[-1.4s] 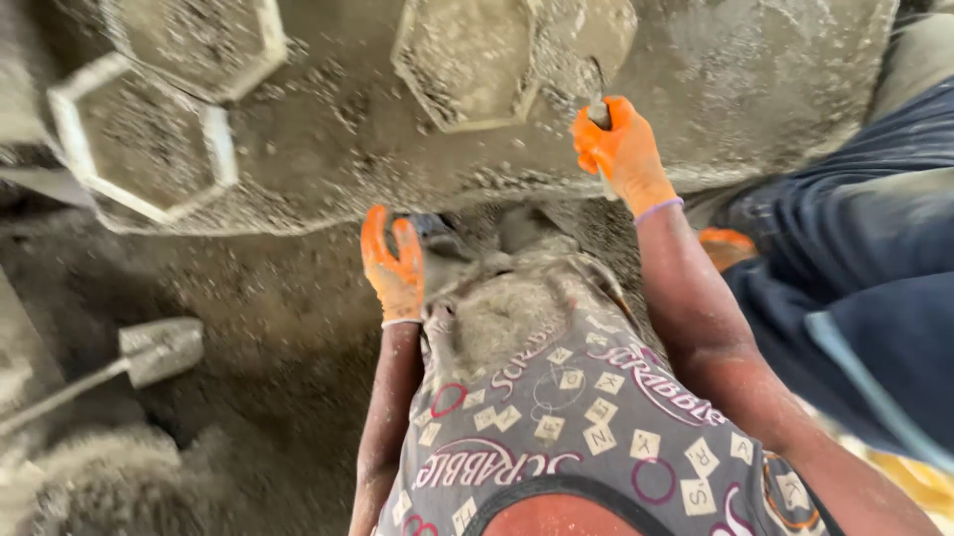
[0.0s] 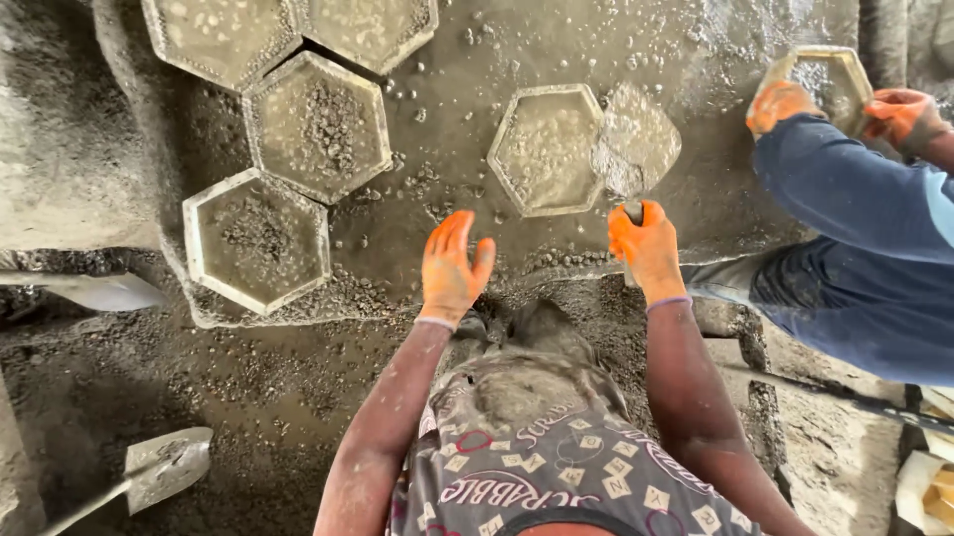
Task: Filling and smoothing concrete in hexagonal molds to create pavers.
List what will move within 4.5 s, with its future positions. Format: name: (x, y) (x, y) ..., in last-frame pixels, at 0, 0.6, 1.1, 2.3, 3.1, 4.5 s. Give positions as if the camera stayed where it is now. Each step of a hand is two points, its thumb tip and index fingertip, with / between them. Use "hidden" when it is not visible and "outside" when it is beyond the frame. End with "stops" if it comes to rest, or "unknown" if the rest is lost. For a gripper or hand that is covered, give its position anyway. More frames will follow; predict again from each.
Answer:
metal hand trowel: (637, 147) (599, 70) (571, 132) hidden (409, 383) (586, 187)
left hand: (486, 242)/(467, 214) (551, 147)/(516, 114) (553, 144)/(522, 116) (528, 143)/(503, 116) outside (560, 185)/(548, 166)
right hand: (614, 213)/(619, 214) (592, 145)/(607, 135) (583, 195)/(595, 184) (538, 219)/(542, 211) (494, 406)/(482, 383) (577, 248)/(591, 259)

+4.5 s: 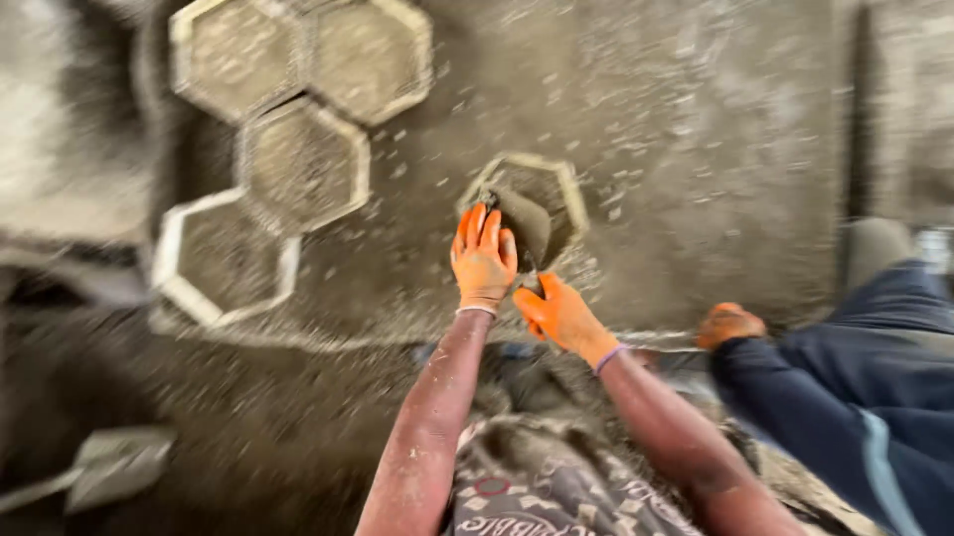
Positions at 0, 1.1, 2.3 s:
metal hand trowel: (523, 231) (566, 229) (593, 311)
hexagonal paver mold with concrete: (525, 211) (525, 211) (549, 203)
left hand: (501, 228)/(492, 210) (342, 394)/(338, 379) (517, 241)/(504, 242)
right hand: (512, 287)/(527, 299) (570, 281)/(576, 281) (589, 360)/(593, 370)

